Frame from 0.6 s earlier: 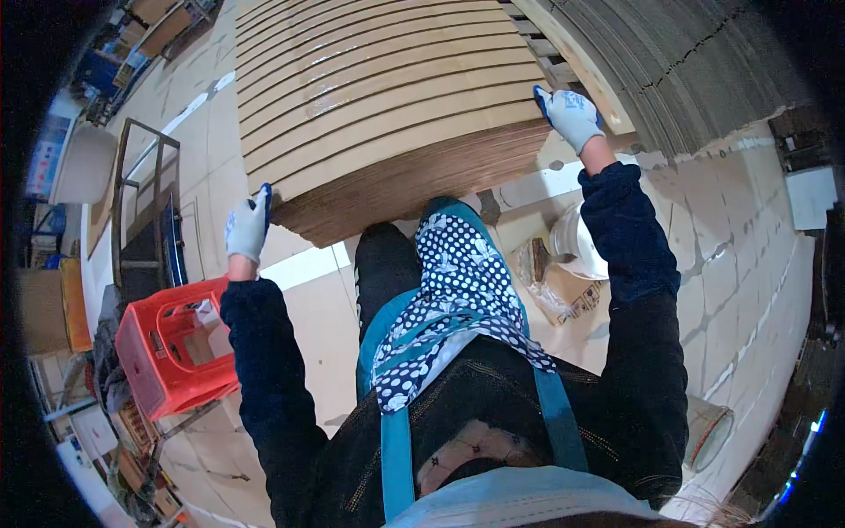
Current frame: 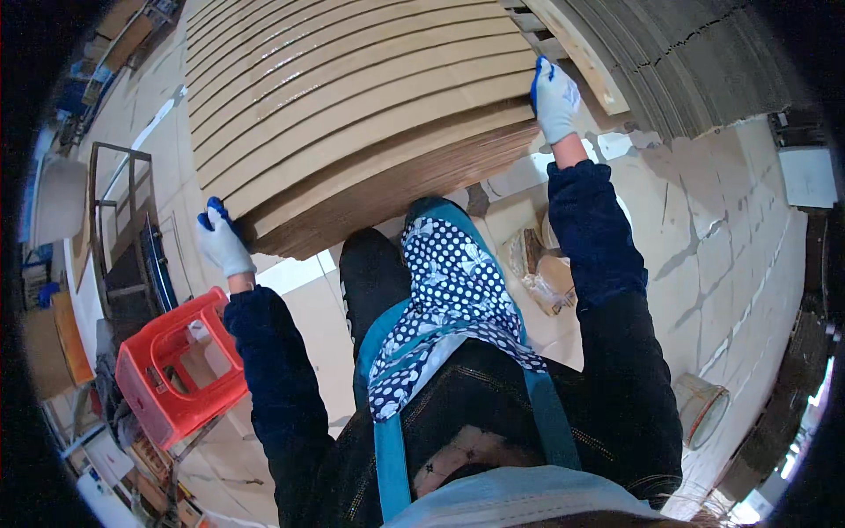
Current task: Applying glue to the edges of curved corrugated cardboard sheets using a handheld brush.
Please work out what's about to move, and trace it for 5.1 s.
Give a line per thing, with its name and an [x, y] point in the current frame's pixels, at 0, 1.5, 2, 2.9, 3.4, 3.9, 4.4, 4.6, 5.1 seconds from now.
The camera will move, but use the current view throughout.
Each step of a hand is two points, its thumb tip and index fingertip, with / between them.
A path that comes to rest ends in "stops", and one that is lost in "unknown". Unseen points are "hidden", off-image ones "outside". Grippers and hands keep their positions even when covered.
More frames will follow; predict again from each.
fanned stack of brown cardboard sheets: [354, 82] [337, 66] [330, 62] [337, 62] [330, 74] stops
left hand: [208, 209]/[219, 207] [201, 107]/[212, 119] [208, 106]/[206, 118] [211, 99]/[198, 109] [213, 114]/[199, 115] [220, 118]/[176, 112] [221, 115]/[171, 122] [219, 117]/[172, 131] [211, 136]/[191, 132]
right hand: [543, 61]/[542, 74] [516, 43]/[527, 57] [521, 29]/[543, 30] [487, 0]/[503, 13] [486, 1]/[501, 9] [486, 1]/[505, 4] outside/[503, 6] outside/[507, 13] outside/[511, 14]

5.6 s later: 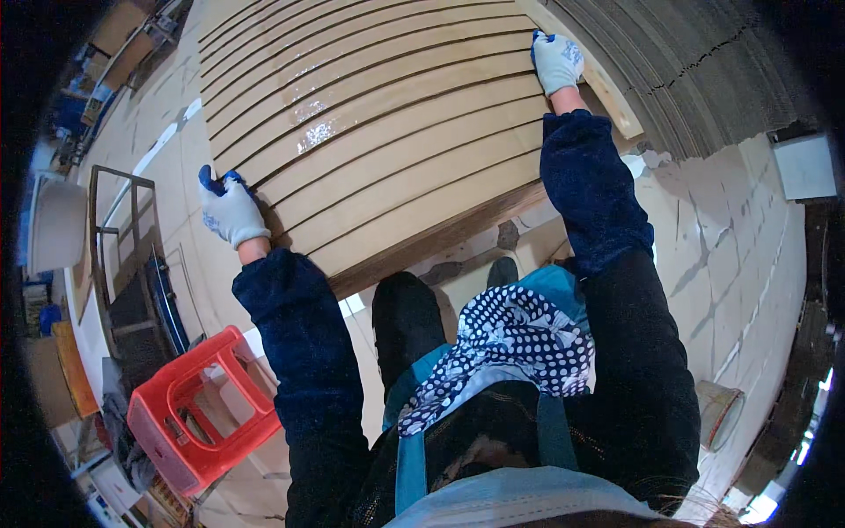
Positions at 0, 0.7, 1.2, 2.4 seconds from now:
fanned stack of brown cardboard sheets: [374, 106] [369, 108] [373, 114] [392, 133]
left hand: [230, 175]/[212, 167] [243, 161]/[232, 179] [239, 168]/[228, 180] [254, 264]/[232, 257]
right hand: [538, 31]/[547, 46] [536, 28]/[544, 43] [535, 39]/[541, 36] [594, 102]/[593, 111]

